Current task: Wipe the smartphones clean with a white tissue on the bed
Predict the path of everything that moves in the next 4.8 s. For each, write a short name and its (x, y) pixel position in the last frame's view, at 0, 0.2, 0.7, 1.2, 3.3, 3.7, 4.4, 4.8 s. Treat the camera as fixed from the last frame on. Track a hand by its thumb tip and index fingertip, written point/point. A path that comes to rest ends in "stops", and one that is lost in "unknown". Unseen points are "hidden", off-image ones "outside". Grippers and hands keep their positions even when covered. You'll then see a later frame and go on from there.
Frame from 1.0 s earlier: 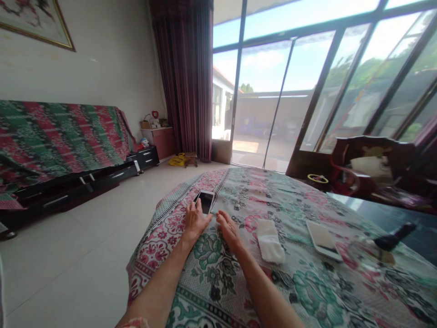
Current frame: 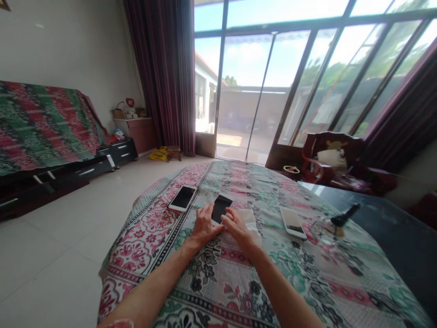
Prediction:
white tissue: (249, 221) (245, 236) (249, 220) (265, 219) hidden (263, 216) (236, 221) (232, 204)
white smartphone with black screen: (221, 210) (221, 213) (223, 216) (245, 224) (241, 222) (240, 221) (238, 218) (239, 223)
left hand: (222, 224)/(215, 204) (222, 227)/(216, 206) (224, 231)/(218, 209) (246, 242)/(239, 215) (223, 218)/(223, 205) (241, 232)/(232, 210) (241, 236)/(230, 210) (244, 237)/(229, 209)
right hand: (224, 216)/(222, 209) (236, 219)/(234, 212) (250, 219)/(246, 215) (269, 214)/(264, 211) unknown

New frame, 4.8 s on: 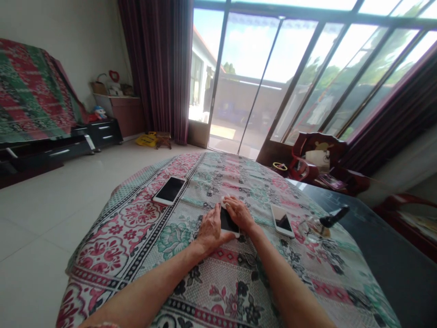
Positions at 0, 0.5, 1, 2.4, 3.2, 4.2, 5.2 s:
white tissue: (225, 200) (224, 209) (222, 201) (236, 215) (234, 205) (223, 201) (233, 199)
left hand: (233, 234)/(220, 204) (235, 234)/(220, 204) (235, 234)/(221, 204) (232, 231)/(221, 204) (227, 231)/(224, 207) (227, 229)/(223, 203) (227, 225)/(228, 221)
right hand: (227, 205)/(221, 202) (229, 218)/(221, 212) (226, 206)/(220, 201) (238, 224)/(232, 215) (237, 208)/(231, 205) (226, 204)/(220, 199) (236, 202)/(231, 198)

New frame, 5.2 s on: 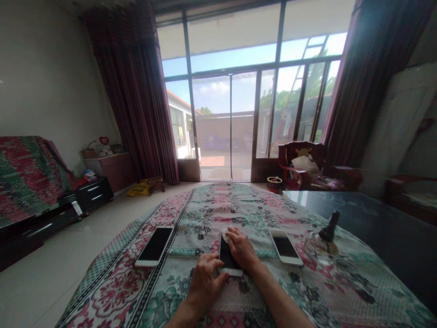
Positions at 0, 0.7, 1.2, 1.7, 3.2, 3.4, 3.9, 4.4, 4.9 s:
white tissue: (226, 235) (227, 236) (215, 236) (231, 241) (221, 247) (217, 248) (229, 248) (222, 253) (228, 257)
white smartphone with black screen: (230, 253) (230, 253) (230, 257) (229, 253) (228, 246) (228, 245) (229, 251) stops
left hand: (224, 272)/(225, 266) (225, 273)/(227, 279) (225, 273)/(227, 282) (225, 273)/(228, 279) (225, 272)/(226, 281) (225, 272)/(226, 280) (224, 273)/(226, 281) (221, 274)/(224, 281) (222, 272)/(223, 282)
right hand: (230, 238)/(224, 234) (230, 237)/(224, 233) (217, 237)/(214, 240) (234, 246)/(226, 242) (223, 257)/(214, 255) (222, 258)/(213, 257) (235, 255)/(226, 260) (227, 262)/(220, 267) (234, 268)/(225, 267)

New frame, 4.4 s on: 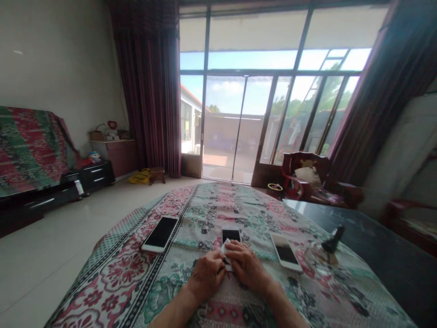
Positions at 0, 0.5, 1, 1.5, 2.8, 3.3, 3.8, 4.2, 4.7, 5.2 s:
white tissue: (226, 250) (232, 254) (231, 256) (226, 253) (223, 262) (237, 264) (227, 263) (230, 260) (237, 259) (232, 260)
left hand: (223, 269)/(225, 276) (224, 267)/(224, 276) (225, 267)/(224, 275) (224, 266)/(222, 274) (220, 249)/(226, 247) stops
right hand: (230, 258)/(223, 262) (237, 265)/(228, 262) (237, 267)/(227, 265) (227, 268)/(223, 270) (230, 277)/(221, 276) (244, 275)/(235, 277) (232, 275)/(224, 277) (236, 272)/(228, 274) (242, 270)/(233, 268) (239, 271)/(229, 270)

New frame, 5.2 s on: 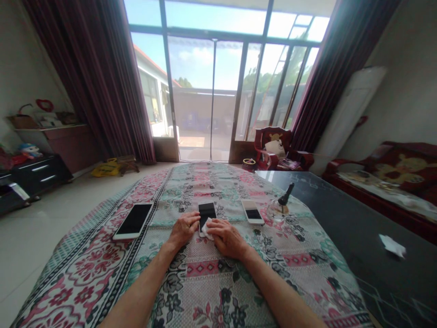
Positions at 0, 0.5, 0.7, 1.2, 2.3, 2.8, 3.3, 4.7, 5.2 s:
white tissue: (208, 228) (217, 222) (216, 222) (204, 212) (205, 210) (202, 209) (200, 204) (200, 208) (203, 205)
left hand: (197, 222)/(202, 219) (202, 234)/(199, 215) (205, 237)/(202, 220) (204, 237)/(202, 216) (204, 236)/(202, 217) stops
right hand: (213, 235)/(205, 236) (223, 227)/(215, 225) (222, 228)/(214, 225) (209, 218)/(202, 217) (208, 216)/(202, 213) (203, 211)/(198, 210) (201, 206)/(197, 204) (202, 209)/(197, 207) (207, 207)/(201, 205)

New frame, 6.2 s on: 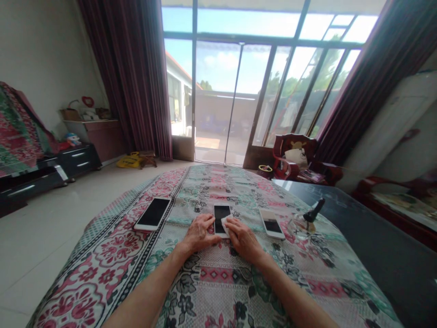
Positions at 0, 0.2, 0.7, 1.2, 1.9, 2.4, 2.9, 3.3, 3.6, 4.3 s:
white tissue: (226, 222) (224, 217) (223, 206) (225, 218) (213, 210) (220, 220) (224, 227) (219, 228) (215, 213) (217, 210)
left hand: (219, 238)/(217, 221) (219, 238)/(218, 221) (219, 238)/(217, 221) (219, 238)/(218, 227) (219, 236)/(213, 234) (219, 235)/(214, 233) (217, 233)/(214, 232) (213, 232)/(215, 232) stops
right hand: (229, 230)/(222, 224) (228, 223)/(221, 218) (224, 208)/(219, 205) (228, 224)/(221, 218) (215, 213)/(210, 210) (222, 228)/(215, 222) (226, 236)/(219, 229) (223, 236)/(215, 230) (218, 217)/(212, 216) (221, 214)/(216, 210)

